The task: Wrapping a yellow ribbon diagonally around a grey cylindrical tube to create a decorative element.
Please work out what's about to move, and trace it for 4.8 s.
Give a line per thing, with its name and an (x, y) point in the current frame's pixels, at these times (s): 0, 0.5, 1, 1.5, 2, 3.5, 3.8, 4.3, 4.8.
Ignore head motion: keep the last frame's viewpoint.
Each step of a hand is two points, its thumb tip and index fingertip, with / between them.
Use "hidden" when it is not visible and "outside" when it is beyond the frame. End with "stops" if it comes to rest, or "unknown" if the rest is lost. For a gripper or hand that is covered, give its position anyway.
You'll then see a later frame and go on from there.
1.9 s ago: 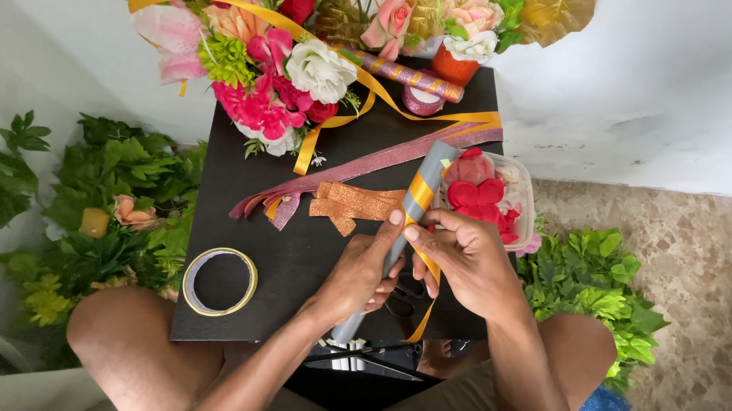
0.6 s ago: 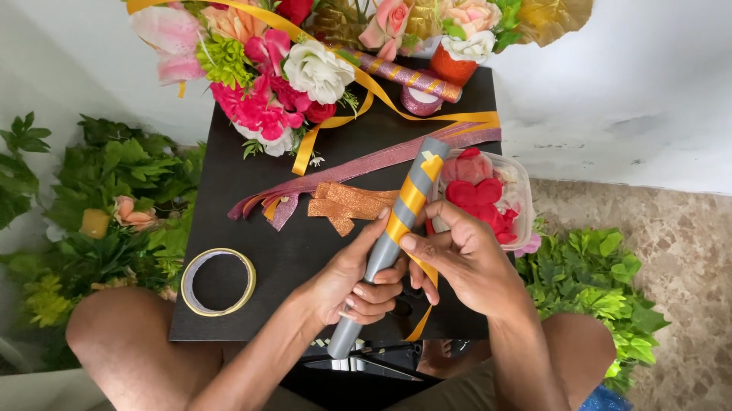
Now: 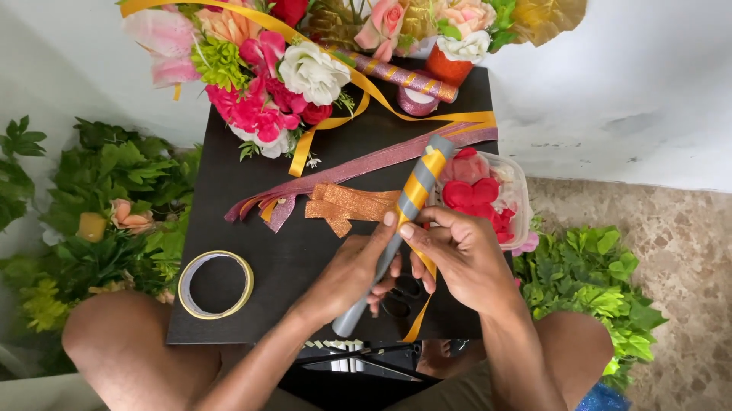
yellow satin ribbon: (412, 239) (409, 237) (399, 227) stops
left hand: (394, 212)/(396, 278) (389, 209)/(387, 272) (382, 199)/(381, 268) (381, 201)/(380, 274) (379, 204)/(377, 276) (380, 199)/(379, 267) (381, 199)/(378, 268) (376, 205)/(375, 274) (386, 204)/(398, 271)
right hand: (404, 233)/(397, 231) (402, 234)/(396, 235) (401, 234)/(399, 248) (400, 239)/(401, 250) (399, 240)/(390, 236) (401, 235)/(399, 248) (400, 237)/(399, 250) (400, 242)/(399, 236) (400, 238)/(393, 234)

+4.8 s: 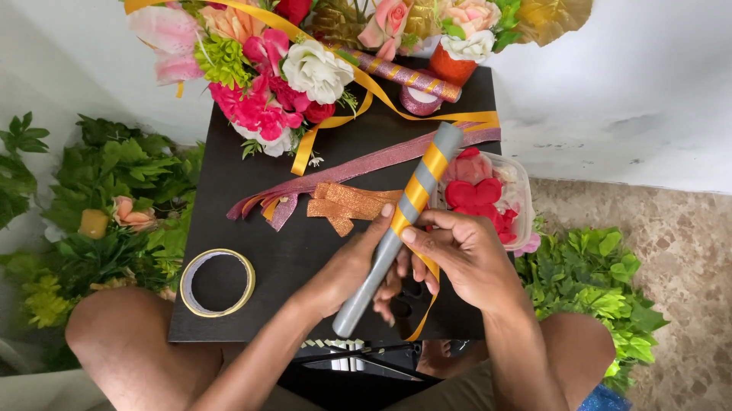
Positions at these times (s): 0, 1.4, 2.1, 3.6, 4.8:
grey cylindrical tube: (396, 229) (388, 217) (394, 223) (402, 214) (401, 219)
left hand: (390, 203)/(401, 271) (384, 198)/(380, 266) (385, 200)/(383, 270) (394, 210)/(391, 267) (386, 203)/(385, 272)
right hand: (404, 237)/(397, 234) (404, 235)/(402, 248) (403, 238)/(404, 252) (407, 232)/(399, 229) (403, 239)/(399, 228)

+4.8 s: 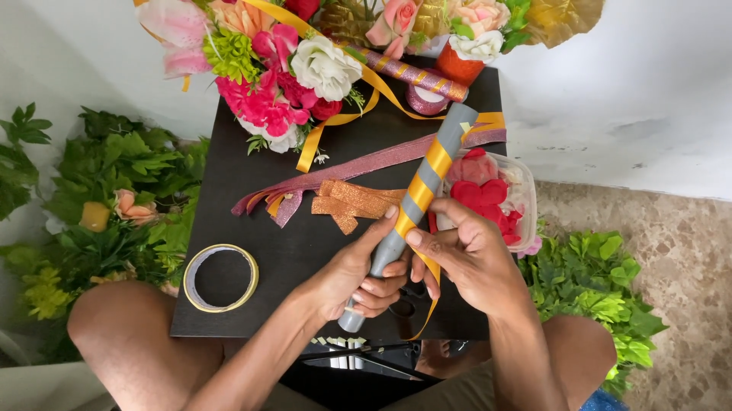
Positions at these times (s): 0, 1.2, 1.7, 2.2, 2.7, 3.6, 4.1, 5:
grey cylindrical tube: (406, 218) (404, 203) (405, 205) (408, 207) (409, 215) (408, 200) (409, 202) (415, 207)
right hand: (408, 238)/(403, 228) (411, 233)/(406, 238) (412, 234)/(406, 243) (411, 235)/(407, 243) (406, 236)/(399, 239) (410, 232)/(406, 238) (410, 232)/(407, 247) (406, 239)/(397, 238)

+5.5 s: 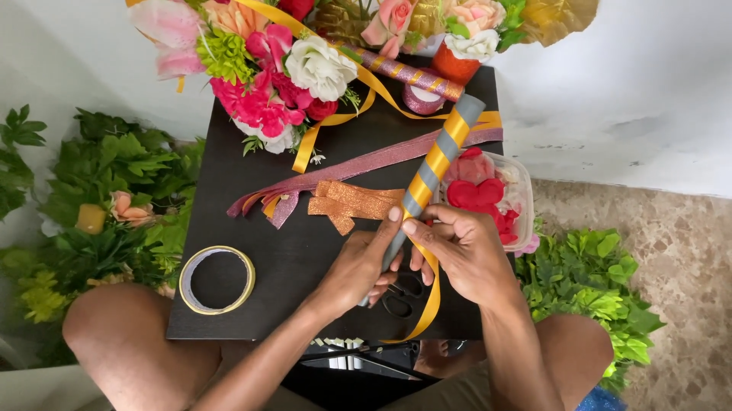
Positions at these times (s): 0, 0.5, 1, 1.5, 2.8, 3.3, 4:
grey cylindrical tube: (416, 201) (407, 193) (402, 191) (408, 196) (418, 194) (406, 184) (409, 189)
left hand: (400, 210)/(399, 272) (389, 203)/(390, 267) (384, 197)/(385, 261) (386, 199)/(386, 268) (399, 210)/(393, 269) (386, 198)/(384, 262) (386, 198)/(383, 266)
right hand: (405, 228)/(401, 230) (407, 227)/(401, 231) (405, 228)/(402, 240) (406, 233)/(403, 245) (406, 224)/(402, 229) (403, 230)/(401, 238) (404, 233)/(403, 248)

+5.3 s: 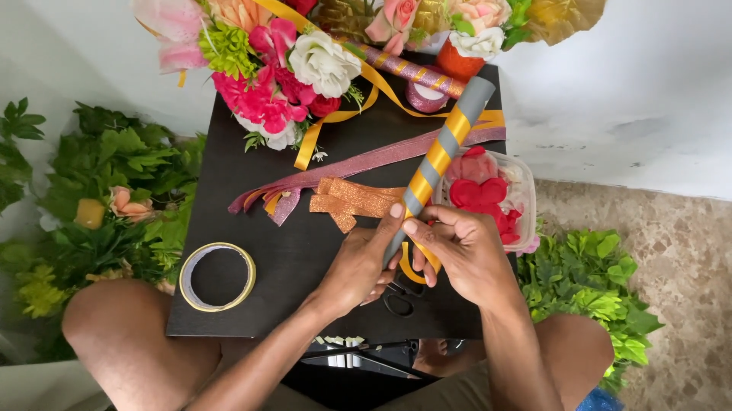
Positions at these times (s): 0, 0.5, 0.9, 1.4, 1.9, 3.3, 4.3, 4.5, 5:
grey cylindrical tube: (422, 187) (415, 177) (416, 182) (423, 188) (427, 180) (419, 176) (430, 175) (428, 174) (422, 164)
yellow satin ribbon: (413, 203) (401, 211) (403, 212) (416, 199) (418, 196) (412, 191) (418, 193) (418, 190) (411, 188)
left hand: (401, 207)/(395, 268) (389, 195)/(384, 262) (389, 196)/(385, 266) (388, 201)/(379, 271) (396, 198)/(405, 270) (389, 196)/(386, 264) (396, 197)/(408, 265) (402, 207)/(404, 267) (390, 199)/(389, 261)
right hand: (408, 227)/(403, 230) (408, 232)/(404, 242) (407, 235)/(404, 246) (405, 239)/(405, 236) (408, 231)/(403, 232) (407, 233)/(405, 244) (407, 228)/(402, 234) stops

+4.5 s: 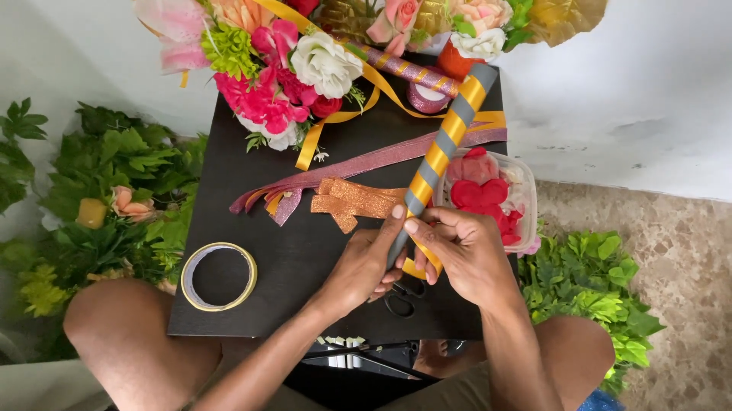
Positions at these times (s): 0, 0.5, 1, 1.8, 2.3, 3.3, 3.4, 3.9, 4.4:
grey cylindrical tube: (430, 175) (424, 165) (422, 169) (428, 178) (430, 168) (419, 162) (420, 162) (426, 167) (430, 169)
left hand: (404, 208)/(405, 268) (391, 200)/(390, 262) (392, 194)/(386, 261) (389, 201)/(380, 267) (400, 206)/(405, 267) (383, 191)/(385, 252) (384, 191)/(386, 254) (388, 197)/(384, 261) (388, 199)/(387, 269)

